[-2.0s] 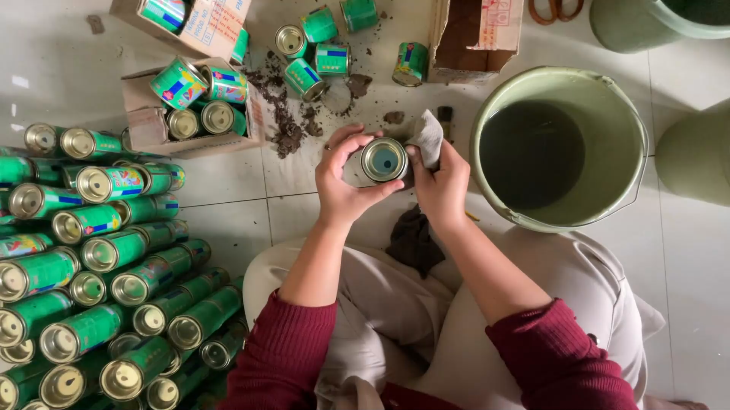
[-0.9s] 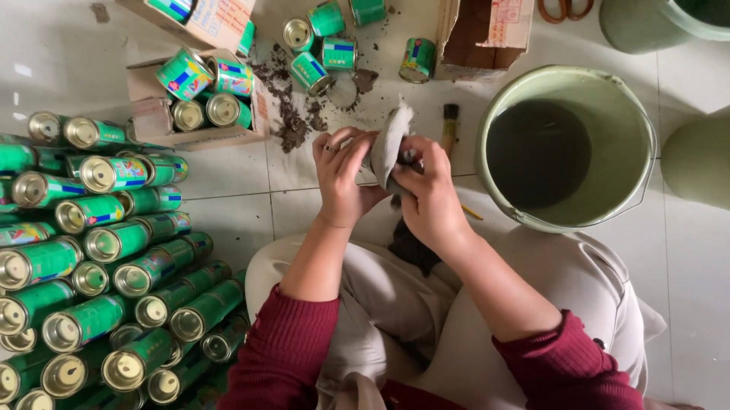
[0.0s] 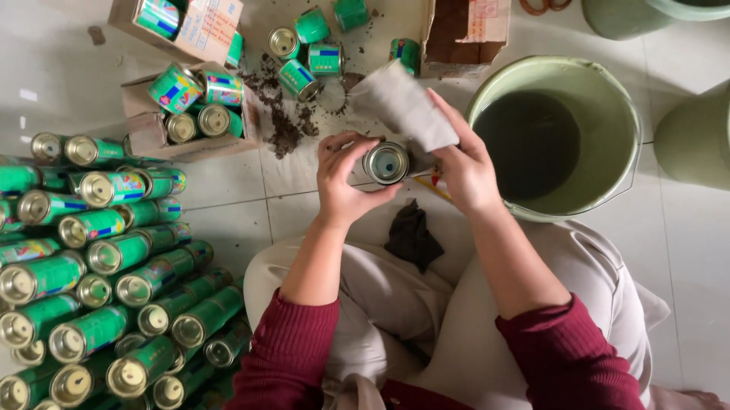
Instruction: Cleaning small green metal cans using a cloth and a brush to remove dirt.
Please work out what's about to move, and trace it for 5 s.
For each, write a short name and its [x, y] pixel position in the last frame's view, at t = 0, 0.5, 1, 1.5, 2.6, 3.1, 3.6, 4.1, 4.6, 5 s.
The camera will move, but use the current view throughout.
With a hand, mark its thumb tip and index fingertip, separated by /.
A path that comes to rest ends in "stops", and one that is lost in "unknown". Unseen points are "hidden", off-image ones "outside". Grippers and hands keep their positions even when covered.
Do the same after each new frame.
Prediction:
small green metal can: [386, 163] [386, 173] [326, 304] outside outside outside hidden hidden hidden hidden
small green metal can: [405, 55] [405, 55] [405, 55] [405, 55] [405, 55] [405, 55] [404, 63] [405, 79] [378, 153] [354, 149]
grey cloth: [405, 107] [375, 205] [359, 323] outside outside [396, 260] [416, 237] [416, 243] stops
thin yellow-handled brush: [432, 189] [432, 189] [432, 189] [432, 189] [432, 189] [432, 189] [432, 189] [432, 189] [420, 179] [396, 178]
left hand: [400, 177]/[376, 144] [396, 194]/[388, 151] [340, 345]/[310, 285] outside outside [365, 231]/[362, 217] [397, 87]/[394, 58] [413, 96]/[404, 62] [374, 144]/[389, 156] [343, 144]/[355, 156]
right hand: [432, 149]/[431, 97] [408, 125]/[360, 155] [337, 234]/[331, 251] [247, 407]/outside outside [365, 271]/[386, 253] [414, 252]/[423, 244] [409, 196]/[425, 189] [434, 177]/[441, 182] [425, 198]/[420, 186]

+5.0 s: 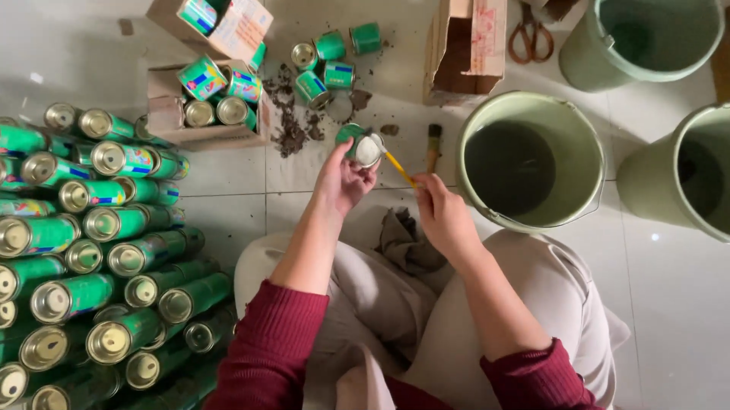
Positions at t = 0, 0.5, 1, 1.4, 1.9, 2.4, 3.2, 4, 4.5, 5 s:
small green metal can: [358, 146] [356, 146] [354, 149] [350, 148] [352, 157] [344, 148] [353, 151] [354, 157] [334, 152] [340, 148]
thin yellow-handled brush: [398, 166] [381, 144] [389, 143] [397, 150] [393, 161] [379, 158] [394, 145] [379, 152] [379, 129] [378, 139]
left hand: [351, 136]/[359, 152] [352, 132]/[357, 148] [348, 137]/[353, 153] [335, 136]/[356, 148] [349, 142]/[350, 159] [361, 141]/[344, 142] [365, 159]/[345, 139] [373, 161]/[345, 145] [351, 156]/[324, 139] [363, 161]/[333, 135]
right hand: [420, 192]/[416, 182] [399, 179]/[395, 161] [403, 172]/[397, 159] [418, 178]/[414, 167] [426, 182]/[415, 179] [405, 184]/[396, 171] [406, 170]/[402, 165] [392, 178]/[390, 179] [384, 155]/[377, 166] [384, 161]/[379, 182]

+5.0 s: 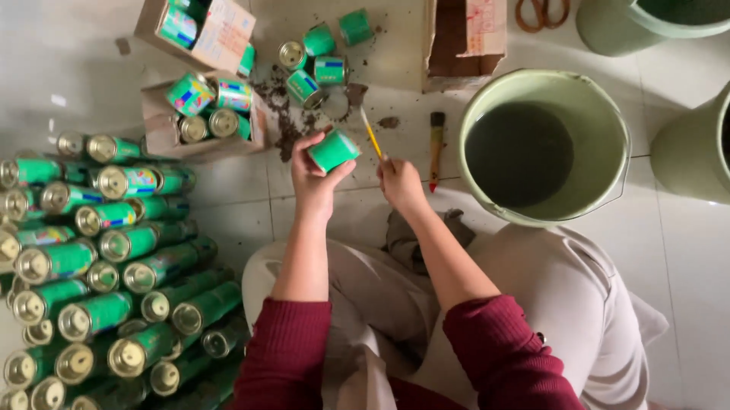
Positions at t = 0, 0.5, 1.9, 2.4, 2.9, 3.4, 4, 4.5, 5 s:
small green metal can: [333, 151] [322, 142] [325, 150] [357, 156] [327, 150] [336, 149] [335, 148] [342, 148] [321, 154]
thin yellow-handled brush: [373, 138] [363, 114] [375, 127] [381, 155] [407, 143] [401, 149] [376, 167] [385, 152] [403, 151]
left hand: [356, 164]/[322, 140] [346, 154]/[309, 134] [306, 138]/[330, 137] [350, 147]/[357, 145] [306, 138]/[331, 136] [313, 138]/[339, 137] [312, 135]/[346, 139] [322, 137]/[357, 141] [302, 144]/[332, 149]
right hand: [383, 158]/[379, 181] [375, 144]/[363, 170] [407, 151]/[400, 153] [404, 171]/[409, 167] [437, 162]/[441, 168] [427, 166]/[430, 170] [407, 181]/[406, 181] [414, 172]/[415, 175] [429, 170]/[432, 175]

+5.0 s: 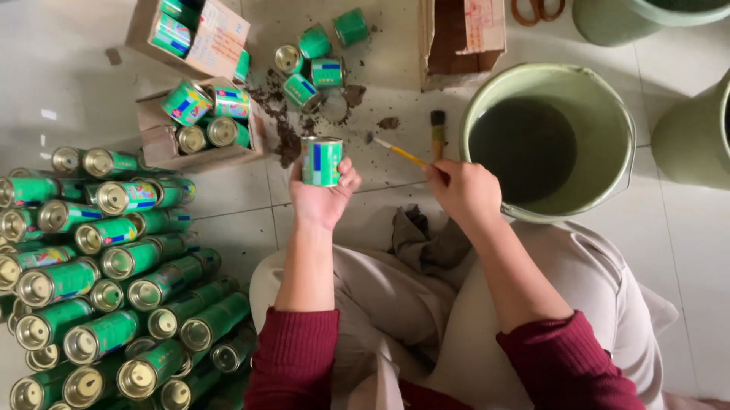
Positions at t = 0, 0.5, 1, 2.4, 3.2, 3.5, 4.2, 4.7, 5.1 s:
small green metal can: [322, 162] [331, 161] [345, 156] [359, 168] [350, 161] [348, 160] [353, 169] stops
thin yellow-handled brush: [404, 154] [406, 144] [390, 152] [400, 167] [404, 164] [397, 162] [386, 173] [389, 183] [383, 187]
left hand: [302, 152]/[333, 156] [303, 148]/[344, 150] [332, 157]/[358, 155] [374, 185]/[363, 146] [361, 175]/[345, 147] [359, 173]/[341, 146] [370, 180]/[357, 146] [362, 181]/[353, 142] [365, 183]/[353, 145]
right hand: [431, 172]/[435, 177] [431, 166]/[434, 165] [417, 169]/[418, 166] [425, 176]/[434, 185] [429, 179]/[436, 184] [419, 177]/[428, 182] [407, 183]/[418, 196] [411, 193]/[424, 206] [404, 195]/[415, 208]

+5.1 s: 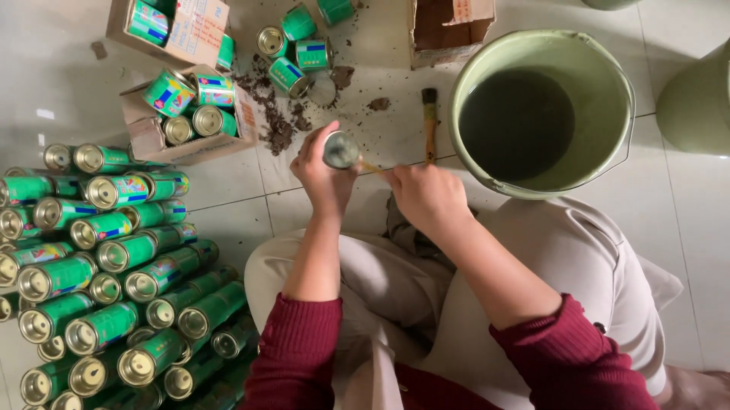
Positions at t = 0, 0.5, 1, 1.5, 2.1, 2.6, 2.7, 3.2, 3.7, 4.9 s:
small green metal can: [340, 150] [343, 150] [347, 152] [358, 157] [360, 159] [359, 157] [359, 159] [349, 152] [334, 148] [332, 144]
thin yellow-handled brush: [371, 167] [380, 167] [382, 159] [386, 179] [392, 173] [394, 171] [398, 164] [413, 147] [440, 178] [381, 161]
left hand: [354, 165]/[337, 125] [353, 163]/[339, 125] [357, 166]/[346, 126] [365, 165]/[363, 133] [357, 156]/[367, 135] [352, 157]/[366, 132] [353, 155]/[368, 131] [350, 138]/[310, 147] [313, 129]/[341, 142] [313, 131]/[332, 143]
right hand: [393, 175]/[405, 188] [402, 176]/[417, 185] [409, 169]/[413, 179] [415, 182]/[427, 193] [415, 175]/[428, 184] [417, 171]/[432, 187] [422, 168]/[436, 182] [445, 175]/[442, 167] [438, 227]/[437, 235] [398, 167]/[405, 171]

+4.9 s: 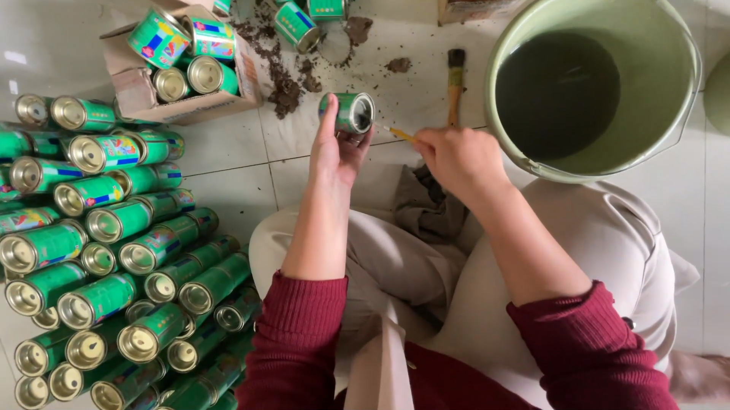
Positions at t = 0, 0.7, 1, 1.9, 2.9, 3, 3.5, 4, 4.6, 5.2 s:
small green metal can: [347, 113] [341, 110] [358, 111] [369, 119] [358, 118] [357, 118] [381, 126] [384, 135] [387, 145] [387, 128]
grey cloth: [428, 206] [428, 206] [428, 206] [428, 206] [427, 214] [424, 218] [455, 212] [390, 145] [395, 138] [419, 144]
thin yellow-handled brush: [403, 136] [428, 112] [415, 123] [422, 121] [435, 149] [435, 149] [435, 149] [435, 149] [435, 149] hidden
left hand: [327, 96]/[346, 111] [333, 94]/[337, 108] [348, 93]/[354, 107] [352, 102]/[365, 117] [349, 100]/[351, 113] [348, 99]/[351, 112] [360, 103]/[387, 117] [377, 97]/[405, 110] [376, 110]/[408, 117] [366, 109]/[407, 111]
right hand: [422, 142]/[427, 147] [448, 133]/[453, 145] [436, 133]/[439, 150] [438, 130]/[434, 134] [442, 215]/[444, 205] [447, 223]/[457, 213] [455, 177]/[433, 155] [391, 150]/[404, 94] [403, 128]/[404, 100] [455, 109]/[444, 85]

